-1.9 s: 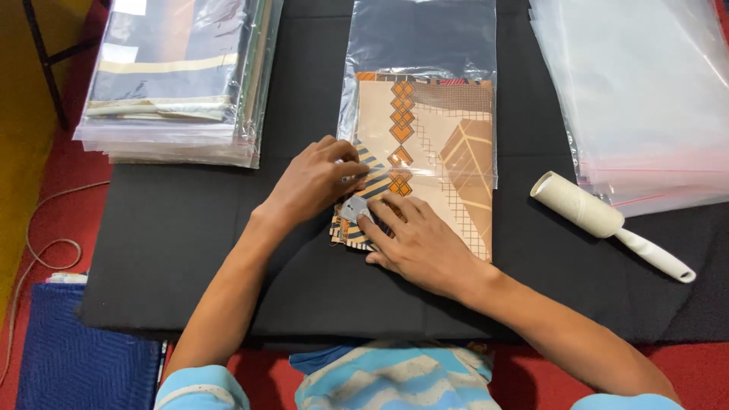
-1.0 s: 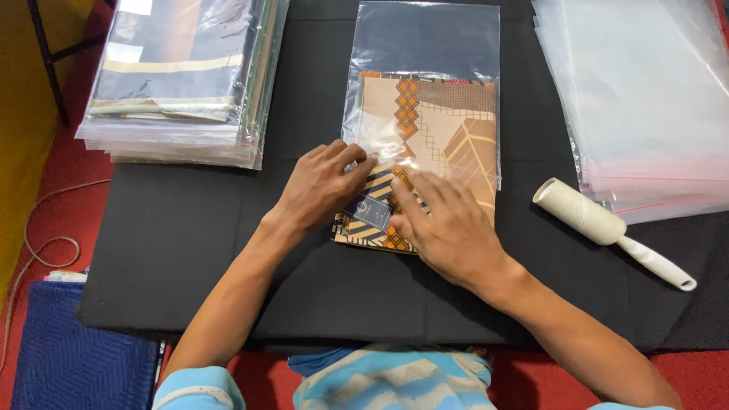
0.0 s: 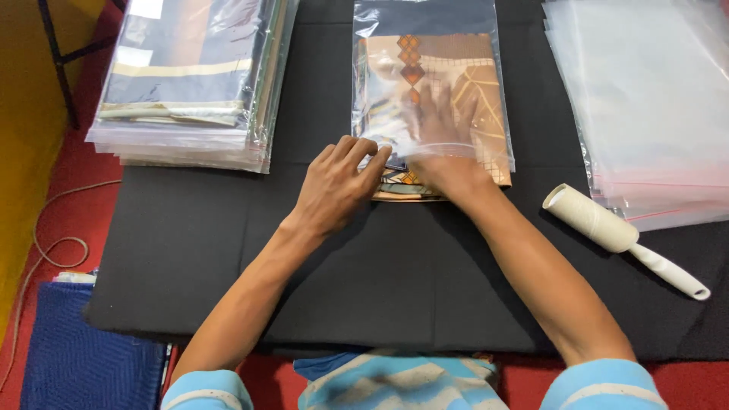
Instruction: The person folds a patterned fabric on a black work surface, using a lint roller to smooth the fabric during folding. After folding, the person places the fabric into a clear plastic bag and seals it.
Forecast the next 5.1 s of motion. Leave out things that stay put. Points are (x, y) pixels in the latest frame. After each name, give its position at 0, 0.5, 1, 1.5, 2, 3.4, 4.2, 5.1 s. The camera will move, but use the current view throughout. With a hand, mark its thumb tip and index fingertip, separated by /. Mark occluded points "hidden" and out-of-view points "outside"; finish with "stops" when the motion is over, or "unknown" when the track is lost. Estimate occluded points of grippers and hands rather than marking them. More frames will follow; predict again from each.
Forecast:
folded patterned fabric: (431, 116) (428, 83) (430, 79) (433, 80) (436, 79) (433, 127) (431, 116) (422, 160)
clear plastic zip bag: (429, 82) (429, 84) (430, 84) (434, 86) (439, 93) (434, 139) (432, 126) (426, 168)
left hand: (370, 160)/(387, 151) (382, 167)/(388, 160) (372, 172)/(386, 150) (363, 172)/(374, 160) (358, 183)/(372, 172) (348, 233)/(341, 223) (363, 108)/(365, 84) (375, 121)/(388, 85)
right hand: (409, 141)/(407, 106) (403, 159)/(397, 107) (391, 162)/(395, 113) (408, 158)/(423, 124) (416, 202)/(421, 174) (498, 246)/(505, 236) (503, 117)/(503, 91) (463, 144)/(454, 117)

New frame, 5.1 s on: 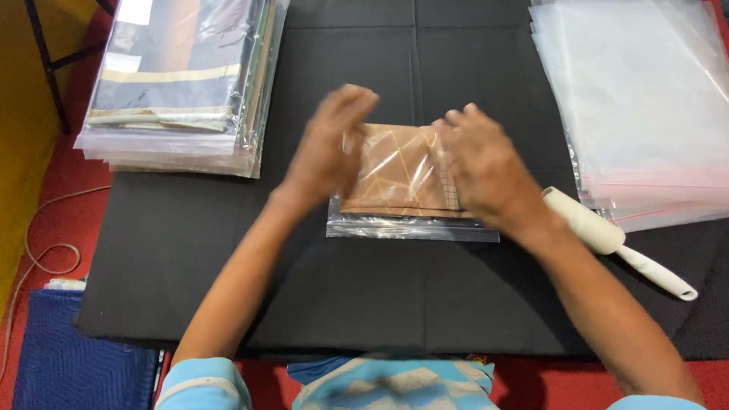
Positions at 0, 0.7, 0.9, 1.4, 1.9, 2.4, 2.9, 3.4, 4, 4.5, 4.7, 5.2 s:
folded patterned fabric: (408, 169) (413, 168) (414, 166) (412, 165) (410, 121) stops
clear plastic zip bag: (410, 177) (413, 176) (414, 174) (410, 176) (409, 131) (416, 130) stops
left hand: (361, 130)/(373, 95) (405, 169)/(403, 128) (395, 152)/(397, 115) (332, 110)/(346, 86) (321, 106)/(317, 72) (383, 200)/(379, 168) (325, 209)/(331, 213) (334, 208)/(332, 214) (352, 210)/(351, 217) (371, 213)/(367, 221) (380, 215)/(376, 221) (383, 217)/(378, 219)
right hand: (448, 153)/(438, 126) (412, 178)/(407, 140) (424, 214)/(418, 163) (426, 206)/(431, 201) (494, 47)/(491, 39) (473, 243)/(465, 223) (500, 215)/(487, 218) (484, 220)/(493, 225) (463, 218)/(474, 220) (438, 218)/(446, 218) (428, 220)/(435, 218) (392, 218)/(398, 218)

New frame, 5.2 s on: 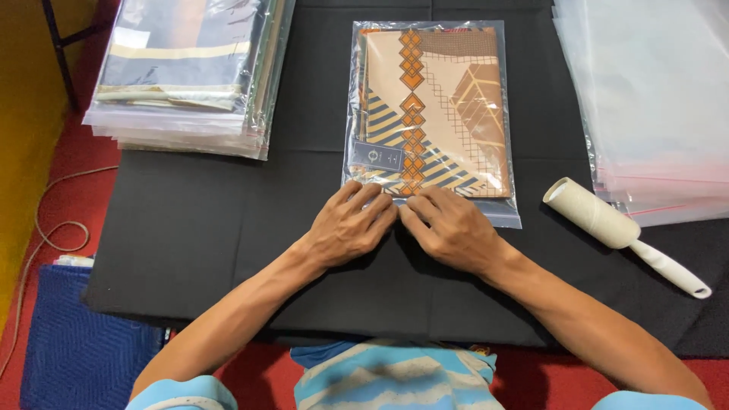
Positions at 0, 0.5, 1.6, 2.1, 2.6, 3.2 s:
folded patterned fabric: (429, 113) (429, 114) (415, 130) (404, 135) (267, 122) outside
clear plastic zip bag: (429, 120) (429, 121) (414, 140) (404, 147) (279, 137) outside
left hand: (395, 211)/(389, 214) (390, 212)/(385, 216) (343, 202)/(322, 198) (327, 153)/(324, 144) (185, 108)/(203, 94) outside
right hand: (404, 213)/(410, 213) (412, 215)/(417, 214) (480, 214)/(490, 198) (478, 156)/(488, 145) (365, 122)/(360, 101) outside

